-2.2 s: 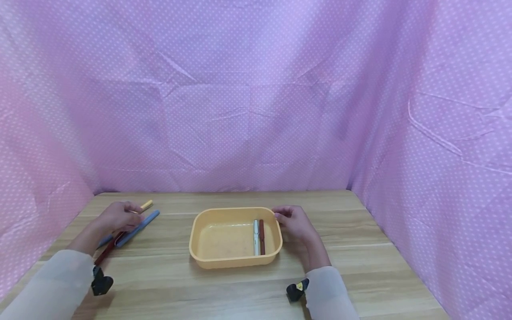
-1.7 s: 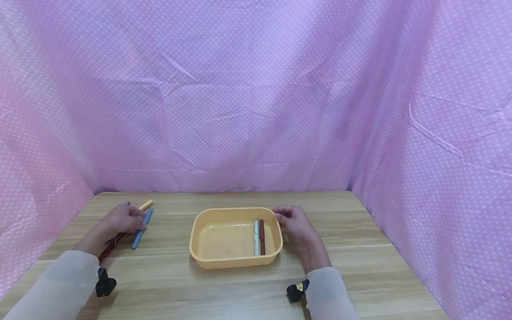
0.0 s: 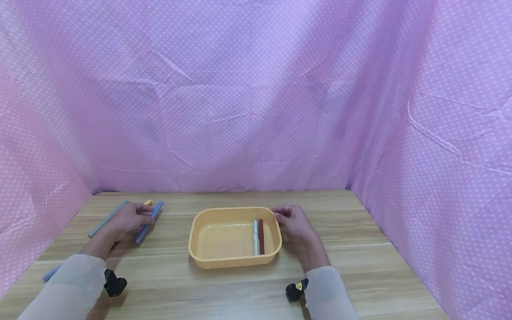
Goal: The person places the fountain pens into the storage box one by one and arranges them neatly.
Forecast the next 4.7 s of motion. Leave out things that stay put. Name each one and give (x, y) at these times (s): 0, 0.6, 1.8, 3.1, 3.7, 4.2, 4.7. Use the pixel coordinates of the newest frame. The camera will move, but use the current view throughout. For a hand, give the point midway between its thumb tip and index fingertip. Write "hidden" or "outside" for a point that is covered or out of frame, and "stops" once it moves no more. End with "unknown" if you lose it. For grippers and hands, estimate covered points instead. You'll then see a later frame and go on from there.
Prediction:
blue fountain pen: (150, 222) (152, 218) (165, 210) (185, 208) (197, 211) (206, 216) (214, 219)
left hand: (147, 217) (150, 213) (163, 205) (184, 202) (197, 206) (205, 211) (213, 216)

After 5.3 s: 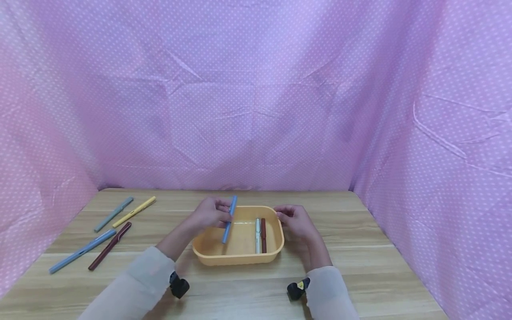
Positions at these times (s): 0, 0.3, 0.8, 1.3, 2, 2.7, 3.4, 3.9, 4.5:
blue fountain pen: (230, 220) (234, 223) (241, 228) (245, 231) (247, 233) (248, 235) (251, 236) stops
left hand: (229, 215) (234, 219) (241, 224) (245, 228) (246, 233) (248, 236) (249, 237) stops

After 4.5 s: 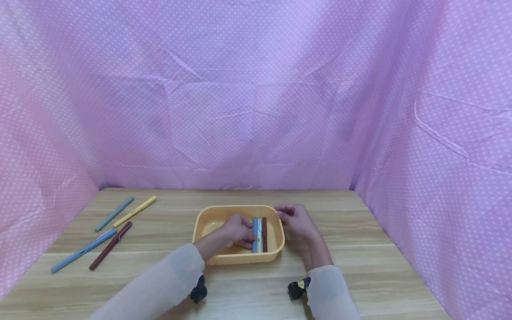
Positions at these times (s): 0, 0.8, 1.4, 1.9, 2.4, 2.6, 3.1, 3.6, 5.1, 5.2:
left hand: (253, 237) (247, 223) (225, 205) (199, 195) (169, 196) (162, 198) (145, 205) (127, 211) (106, 238) (106, 239)

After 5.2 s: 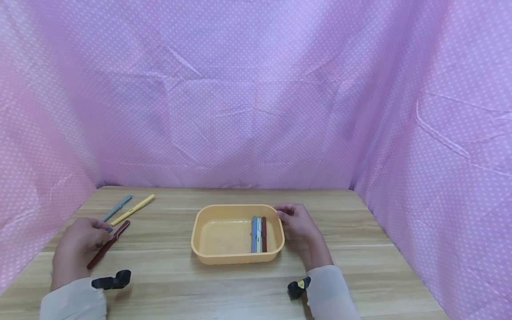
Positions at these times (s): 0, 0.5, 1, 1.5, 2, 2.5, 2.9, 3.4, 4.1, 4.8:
dark red fountain pen: (109, 244) (112, 243) (115, 241) (118, 239) (124, 233) (129, 228) (135, 224) (142, 222) (156, 217) (167, 215)

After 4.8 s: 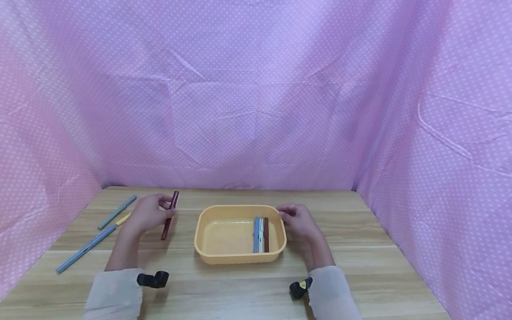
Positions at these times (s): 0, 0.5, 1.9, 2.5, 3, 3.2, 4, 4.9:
dark red fountain pen: (170, 215) (180, 215) (199, 218) (211, 215) (220, 216) (223, 218) (234, 220) (244, 228)
left hand: (170, 209) (181, 209) (201, 209) (213, 209) (222, 210) (224, 212) (236, 215) (246, 222)

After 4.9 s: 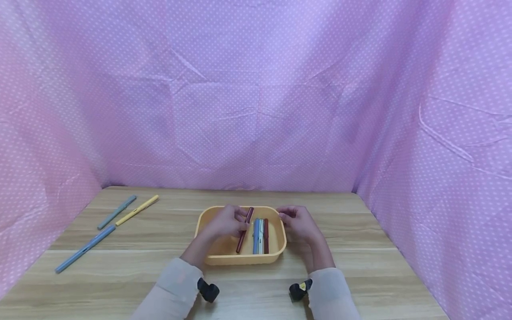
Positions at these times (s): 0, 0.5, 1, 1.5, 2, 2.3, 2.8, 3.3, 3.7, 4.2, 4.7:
left hand: (246, 224) (247, 228) (248, 234) (250, 235) (251, 236) (250, 235) (248, 235) (249, 234) (248, 234) (246, 232) (242, 225)

